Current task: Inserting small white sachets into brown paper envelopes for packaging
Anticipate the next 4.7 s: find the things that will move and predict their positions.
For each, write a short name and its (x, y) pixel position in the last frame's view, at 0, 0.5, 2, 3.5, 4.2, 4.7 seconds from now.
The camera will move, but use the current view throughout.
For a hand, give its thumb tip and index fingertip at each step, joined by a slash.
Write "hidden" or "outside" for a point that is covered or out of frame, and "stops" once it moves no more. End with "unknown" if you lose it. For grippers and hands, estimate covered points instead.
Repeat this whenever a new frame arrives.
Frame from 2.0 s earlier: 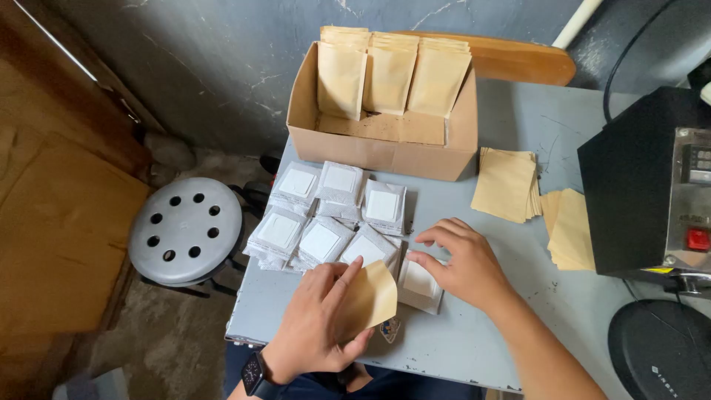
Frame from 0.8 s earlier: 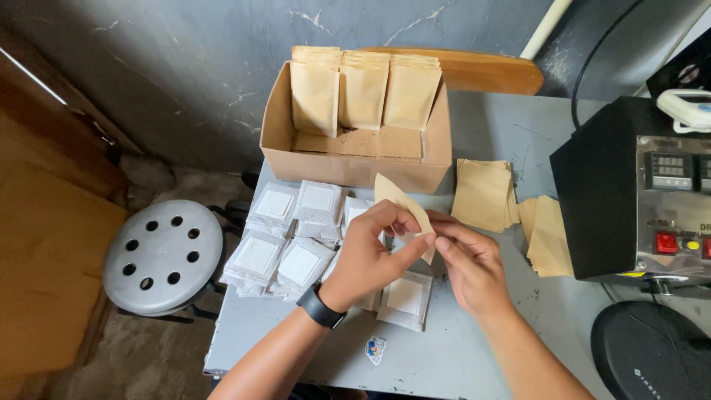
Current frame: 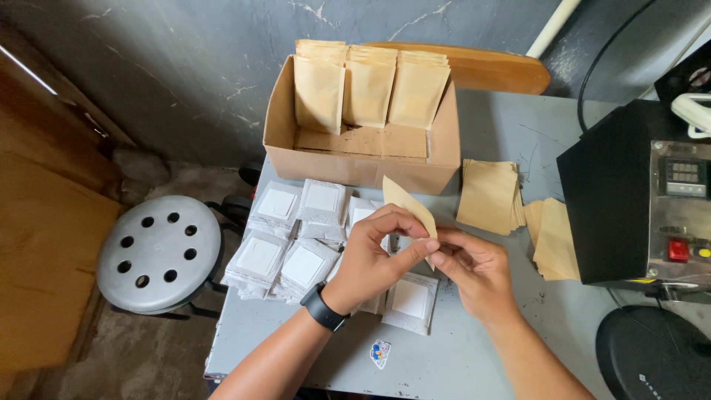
brown paper envelope: (411, 211) (406, 213) (405, 217) (394, 252) (347, 219) (349, 220)
left hand: (436, 245)/(425, 236) (430, 242)/(424, 239) (431, 256)/(428, 252) (392, 241)/(381, 198) (343, 201)/(324, 174) (345, 202)/(326, 175)
right hand: (430, 255)/(429, 237) (430, 254)/(428, 238) (434, 257)/(438, 268) (402, 282)/(397, 266) (411, 290)/(419, 256) (412, 319)/(414, 278)

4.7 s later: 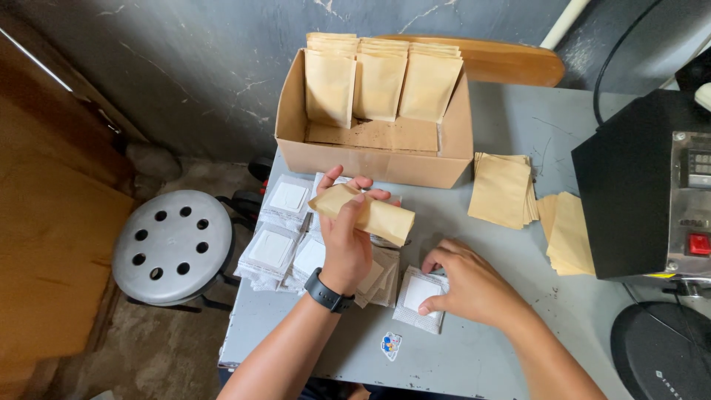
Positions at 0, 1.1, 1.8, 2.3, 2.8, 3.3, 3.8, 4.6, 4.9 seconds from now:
brown paper envelope: (363, 214) (363, 218) (376, 224) (379, 224) (388, 227) (396, 228) stops
white sachet: (421, 299) (436, 276) (459, 246) (453, 240) (458, 231) (467, 226) (469, 228) (465, 228) (463, 233)
left hand: (360, 196)/(340, 170) (362, 207)/(341, 169) (375, 215)/(353, 174) (380, 220)/(348, 181) (389, 224)/(352, 187) (397, 231)/(362, 193) (401, 232)/(359, 190) (408, 230)/(358, 188) (417, 233)/(360, 187)
right hand: (425, 314)/(426, 273) (432, 284)/(423, 242) (458, 244)/(449, 231) (447, 265)/(441, 227) (444, 251)/(446, 226) (446, 248)/(452, 221) (446, 247)/(451, 225) (448, 245)/(451, 218) (448, 243)/(452, 208)

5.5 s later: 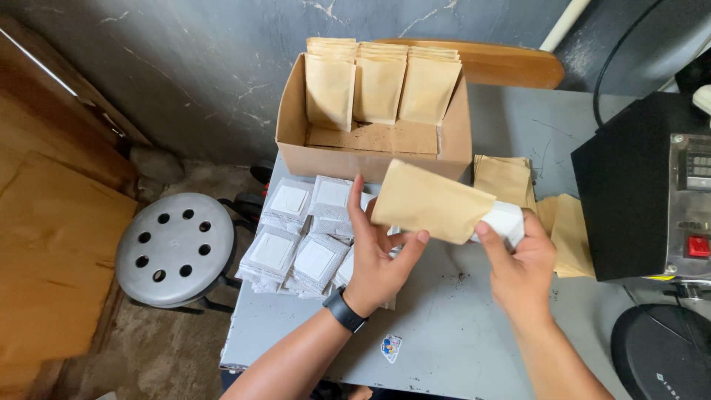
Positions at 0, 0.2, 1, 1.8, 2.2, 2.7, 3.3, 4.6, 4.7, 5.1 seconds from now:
brown paper envelope: (432, 202) (431, 211) (384, 234) (381, 236) (390, 240) (391, 246) (406, 251) (400, 247) stops
white sachet: (495, 223) (488, 250) (416, 277) (413, 275) hidden hidden hidden hidden hidden hidden
left hand: (425, 236)/(357, 179) (404, 226)/(381, 184) (394, 229)/(395, 205) (383, 217)/(378, 204) (395, 222)/(402, 218) (388, 220)/(386, 198) (411, 242)/(401, 211) (403, 234)/(388, 208) stops
right hand: (484, 224)/(493, 221) (472, 237)/(480, 239) (436, 266)/(421, 266) (430, 262)/(418, 260) (428, 260)/(431, 269) (428, 274)/(424, 273) (439, 273)/(441, 283) (434, 263)/(426, 264) (435, 257)/(425, 258) (433, 270)/(425, 270)

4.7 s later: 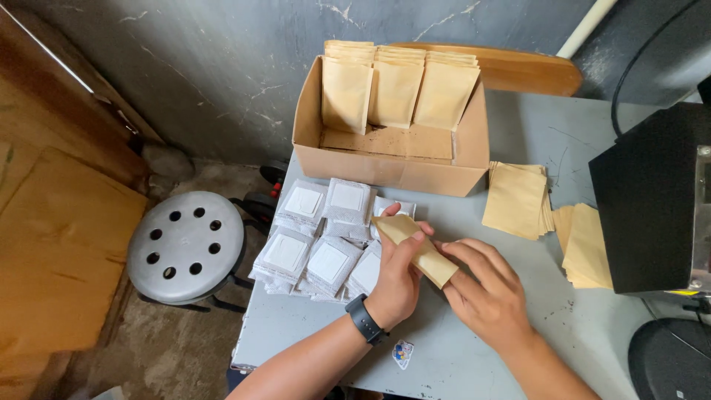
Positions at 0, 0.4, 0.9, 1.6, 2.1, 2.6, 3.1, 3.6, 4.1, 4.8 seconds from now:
brown paper envelope: (417, 251) (414, 252) (468, 249) (484, 236) (465, 234) (466, 243) (474, 247) (498, 134) (396, 108) (393, 107)
left hand: (419, 237)/(402, 210) (418, 237)/(401, 213) (431, 238)/(436, 237) (466, 257)/(455, 245) (441, 234)/(436, 241) (446, 240)/(442, 250) (437, 239)/(438, 235) (442, 275)/(440, 244) (443, 276)/(444, 249) (406, 238)/(406, 219)
right hand: (452, 263)/(442, 263) (448, 276)/(440, 276) (488, 253)/(503, 272) (484, 247)/(477, 252) (449, 267)/(456, 280) (455, 265)/(451, 248) (477, 251)/(479, 234) (510, 147)/(514, 146) (415, 113)/(419, 119) (418, 174)/(414, 175)

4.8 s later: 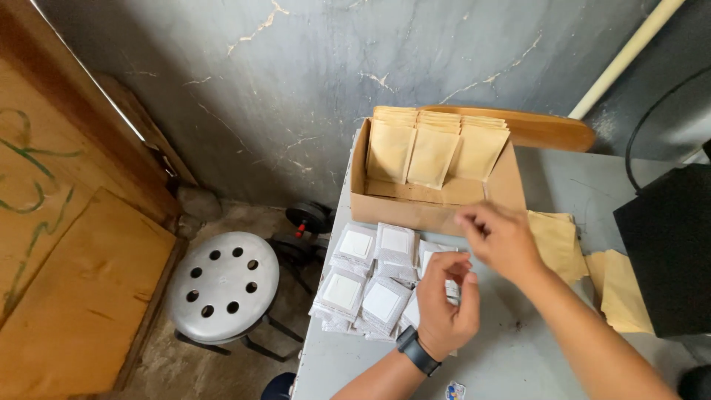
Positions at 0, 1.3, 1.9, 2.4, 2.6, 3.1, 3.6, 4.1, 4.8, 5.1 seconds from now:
white sachet: (438, 262) (485, 262) (491, 251) (484, 251) (483, 249) (489, 254) (498, 265) (495, 276) (475, 282) (475, 271)
left hand: (468, 275)/(467, 258) (469, 261)/(465, 248) (472, 269)/(472, 259) (468, 268)/(466, 254) (472, 268)/(468, 257) (472, 267)/(471, 262) (479, 272)/(478, 274) (477, 270)/(474, 272) (465, 255)/(469, 267) (472, 258)/(468, 255)
right hand: (464, 219)/(460, 219) (485, 263)/(488, 257) (485, 271)/(484, 272) (483, 273)/(483, 282) (491, 270)/(488, 279) (490, 268)/(483, 280) (491, 271)/(487, 284) (487, 271)/(484, 278) (467, 290)/(466, 283) (478, 277)/(477, 279)

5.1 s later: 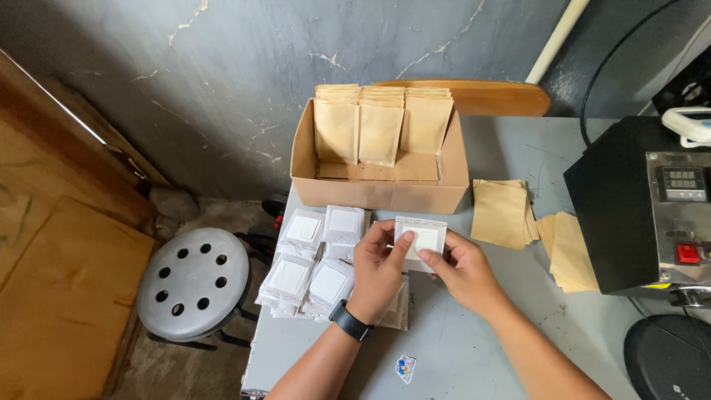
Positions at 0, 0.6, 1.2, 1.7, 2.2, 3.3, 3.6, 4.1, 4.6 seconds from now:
white sachet: (419, 243) (420, 230) (425, 222) (432, 221) (432, 236) (436, 236) (438, 234) (449, 230) (447, 227)
left hand: (412, 230)/(410, 228) (420, 233)/(417, 229) (423, 237)/(422, 244) (404, 235)/(405, 236) (407, 235)/(408, 239) (418, 241)/(415, 249) (417, 243)/(414, 247) (422, 248)/(419, 249) (423, 244)/(421, 249)
right hand: (421, 249)/(422, 251) (418, 250)/(419, 264) (433, 242)/(426, 255) (429, 245)/(424, 257) (424, 249)/(418, 266) (425, 249)/(425, 262) (424, 259)/(421, 263) (429, 248)/(427, 258) (430, 248)/(429, 257)

